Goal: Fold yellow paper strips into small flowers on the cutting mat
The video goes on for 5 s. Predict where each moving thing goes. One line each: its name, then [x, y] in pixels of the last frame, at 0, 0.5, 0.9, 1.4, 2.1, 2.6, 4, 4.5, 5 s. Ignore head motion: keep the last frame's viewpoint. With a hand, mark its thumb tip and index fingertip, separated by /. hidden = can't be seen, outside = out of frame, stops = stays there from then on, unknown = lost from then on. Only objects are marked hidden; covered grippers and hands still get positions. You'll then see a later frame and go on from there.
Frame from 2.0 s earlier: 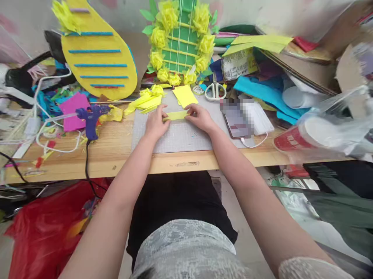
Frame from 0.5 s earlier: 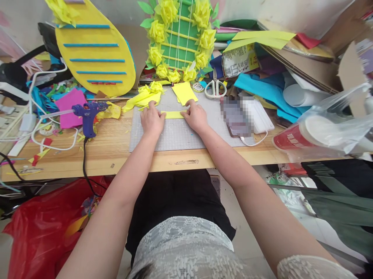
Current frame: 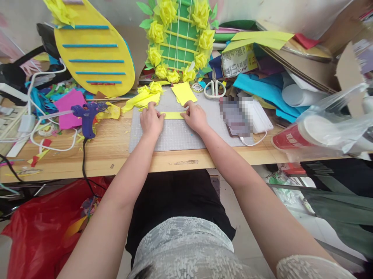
thin yellow paper sheet: [173, 115] [173, 115] [173, 115] [174, 115] [175, 114] [170, 115] [167, 107] [174, 110] [174, 110]
left hand: [162, 115]/[158, 105] [162, 115]/[158, 105] [162, 115]/[160, 108] [165, 115]/[165, 114] [170, 116]/[165, 114] [166, 117]/[160, 111] [167, 113]/[164, 100] [166, 117]/[169, 113] [169, 119]/[169, 119]
right hand: [184, 114]/[183, 108] [184, 114]/[183, 108] [184, 114]/[183, 109] [182, 110]/[182, 111] [191, 115]/[189, 106] [179, 116]/[173, 116] [178, 114]/[170, 115] [180, 117]/[176, 119] [177, 117]/[177, 118]

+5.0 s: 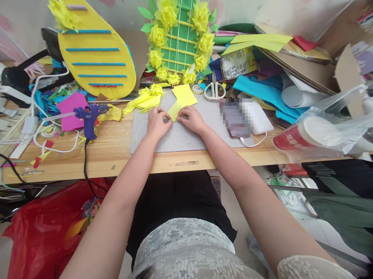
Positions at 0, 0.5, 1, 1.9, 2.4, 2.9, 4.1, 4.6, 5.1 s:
left hand: [170, 120]/[170, 120] [169, 120]/[169, 120] [169, 120]/[169, 120] [174, 119]/[174, 118] [175, 119]/[174, 117] [161, 121]/[169, 111] [167, 126]/[174, 109] [172, 126]/[175, 105] [173, 121]/[177, 99]
right hand: [178, 119]/[177, 120] [177, 117]/[179, 118] [178, 117]/[180, 118] [182, 115]/[180, 113] [179, 117]/[180, 111] [184, 115]/[181, 111] [185, 119]/[180, 109] [182, 118]/[176, 106] [182, 110]/[183, 100]

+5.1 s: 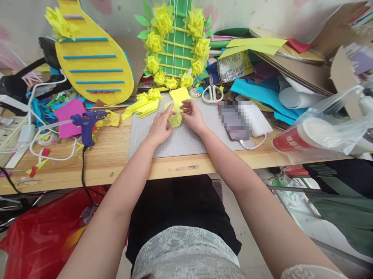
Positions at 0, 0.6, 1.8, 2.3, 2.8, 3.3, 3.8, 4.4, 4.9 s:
left hand: [172, 125]/[175, 103] [169, 122]/[175, 102] [172, 121]/[171, 111] [172, 122]/[171, 110] [172, 121]/[172, 111] [174, 121]/[174, 122] stops
right hand: [181, 114]/[181, 104] [181, 112]/[182, 103] [178, 122]/[175, 117] [180, 123]/[175, 119] [181, 121]/[176, 116] [181, 121]/[178, 119] stops

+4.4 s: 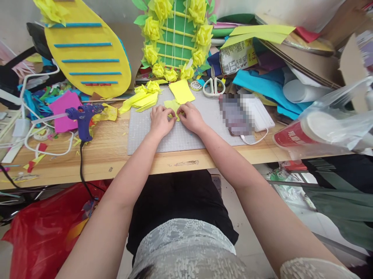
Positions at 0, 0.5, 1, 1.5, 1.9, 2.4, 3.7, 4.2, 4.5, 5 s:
thin yellow paper sheet: [174, 108] [173, 108] [173, 107] [173, 108] [174, 109] [176, 110] [170, 116] [171, 111] [171, 109] [171, 113]
left hand: [175, 118]/[175, 118] [177, 120]/[175, 118] [172, 117]/[174, 117] [165, 115]/[171, 117] [176, 120]/[177, 116] [178, 120]/[176, 115] [168, 120]/[169, 115] [164, 120]/[168, 113] [168, 114]/[168, 116] [166, 117]/[167, 117]
right hand: [180, 115]/[177, 115] [181, 115]/[176, 114] [180, 115]/[176, 115] [177, 118]/[177, 114] [181, 115]/[180, 110] [184, 111]/[184, 105] [186, 113]/[182, 105] [185, 115]/[179, 107] [182, 116]/[177, 108] [181, 113]/[174, 114]

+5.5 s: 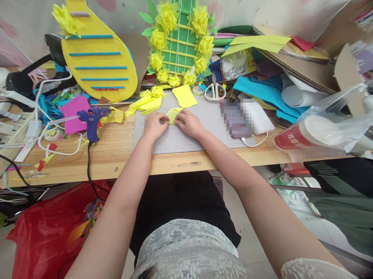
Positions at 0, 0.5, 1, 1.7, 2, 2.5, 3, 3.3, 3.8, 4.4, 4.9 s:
left hand: [167, 122]/[169, 122] [167, 123]/[169, 122] [167, 124]/[170, 119] [172, 122]/[172, 121] [172, 122]/[172, 121] [158, 123]/[166, 113] [169, 124]/[171, 123] [171, 121]/[172, 122] [170, 121]/[171, 115] [169, 121]/[170, 118] [173, 123]/[171, 122]
right hand: [175, 122]/[174, 123] [176, 122]/[176, 121] [176, 122]/[175, 118] [181, 122]/[176, 119] [178, 122]/[175, 118] [183, 119]/[179, 115] [183, 119]/[177, 110] [180, 122]/[174, 117] [176, 122]/[173, 117] [176, 121]/[173, 119] [179, 118]/[173, 116]

